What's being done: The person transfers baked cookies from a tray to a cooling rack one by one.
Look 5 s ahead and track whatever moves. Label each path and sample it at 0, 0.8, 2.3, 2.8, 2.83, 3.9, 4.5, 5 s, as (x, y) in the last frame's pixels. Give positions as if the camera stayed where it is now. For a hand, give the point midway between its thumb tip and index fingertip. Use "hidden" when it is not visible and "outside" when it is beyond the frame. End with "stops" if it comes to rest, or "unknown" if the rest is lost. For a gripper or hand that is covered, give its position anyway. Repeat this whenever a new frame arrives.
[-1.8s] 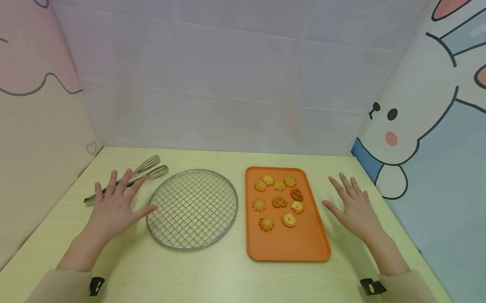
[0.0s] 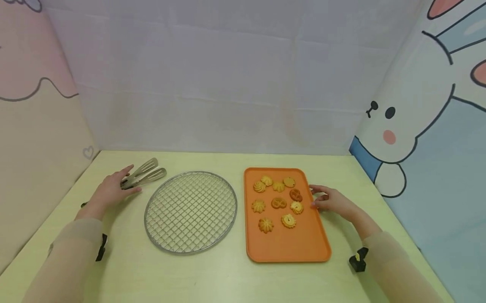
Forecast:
metal tongs: (125, 183) (127, 183) (125, 180) (130, 179) (130, 179) (149, 177) (171, 181) (190, 196)
left hand: (136, 176) (137, 181) (133, 178) (141, 174) (141, 174) (164, 172) (184, 178) (203, 195)

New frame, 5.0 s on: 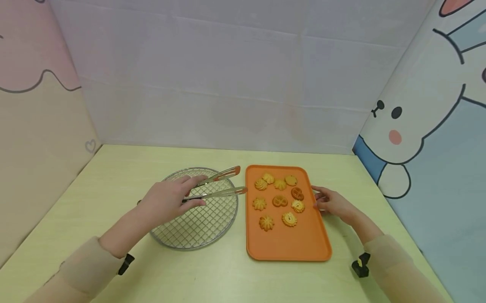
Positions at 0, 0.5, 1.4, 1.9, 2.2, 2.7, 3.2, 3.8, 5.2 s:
metal tongs: (191, 193) (209, 206) (227, 217) (230, 222) (231, 224) (232, 223) (228, 219) (213, 213) (179, 189)
ridged golden flower cookie: (267, 223) (267, 223) (267, 223) (267, 223) (267, 223) (267, 222) (265, 219) (255, 208) (221, 174)
left hand: (204, 191) (219, 208) (235, 220) (236, 226) (237, 229) (236, 228) (234, 224) (223, 216) (189, 189)

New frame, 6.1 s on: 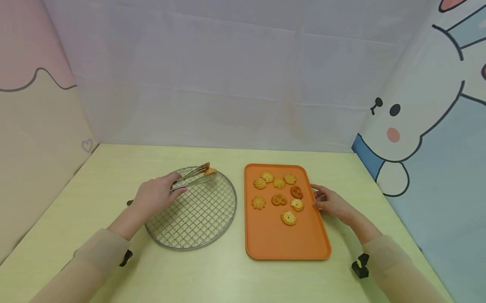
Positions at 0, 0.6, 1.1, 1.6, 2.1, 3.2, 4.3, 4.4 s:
metal tongs: (173, 186) (174, 187) (173, 188) (173, 188) (177, 188) (203, 196) (245, 209) (247, 211)
left hand: (182, 185) (183, 187) (181, 187) (182, 186) (186, 187) (215, 195) (254, 211) (256, 213)

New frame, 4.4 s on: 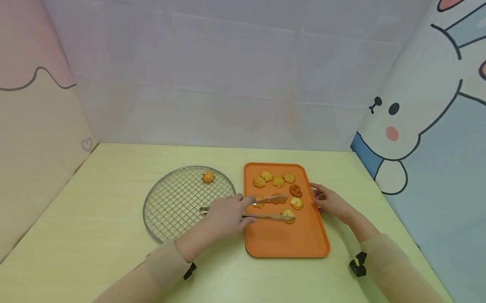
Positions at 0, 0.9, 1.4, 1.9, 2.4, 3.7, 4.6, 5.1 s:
metal tongs: (246, 210) (255, 215) (255, 212) (255, 211) (250, 211) (218, 197) (190, 192) (185, 191)
pale round scalloped cookie: (288, 216) (288, 216) (288, 216) (288, 215) (285, 216) (259, 198) (231, 187) (223, 184)
left hand: (255, 211) (262, 215) (262, 215) (262, 214) (258, 213) (228, 200) (201, 194) (194, 191)

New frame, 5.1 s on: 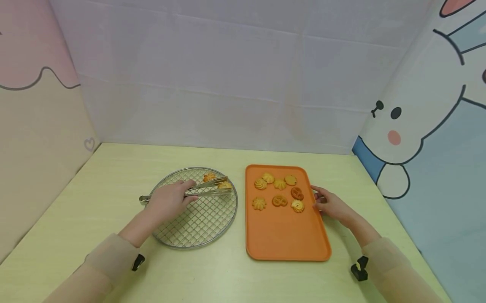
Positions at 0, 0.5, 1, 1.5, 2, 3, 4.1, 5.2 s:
metal tongs: (187, 192) (185, 192) (182, 191) (184, 190) (190, 189) (216, 194) (226, 192) (230, 187)
left hand: (196, 193) (195, 192) (191, 191) (193, 190) (200, 189) (225, 195) (233, 195) (237, 191)

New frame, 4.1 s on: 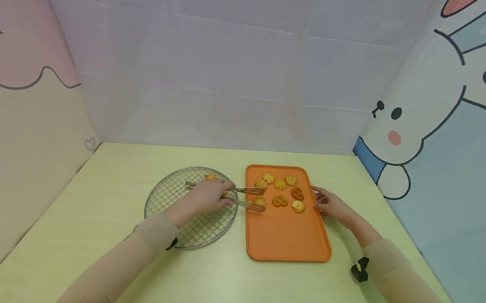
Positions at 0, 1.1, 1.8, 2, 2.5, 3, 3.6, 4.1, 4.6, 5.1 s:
metal tongs: (226, 193) (231, 188) (231, 188) (230, 188) (227, 186) (218, 184) (206, 184) (193, 187) (186, 193) (187, 199)
golden flower cookie: (260, 203) (260, 203) (261, 203) (261, 203) (259, 200) (254, 197) (245, 194) (234, 196) (227, 201) (226, 206)
left hand: (233, 195) (237, 191) (236, 192) (236, 192) (234, 190) (226, 187) (215, 187) (202, 191) (194, 196) (194, 201)

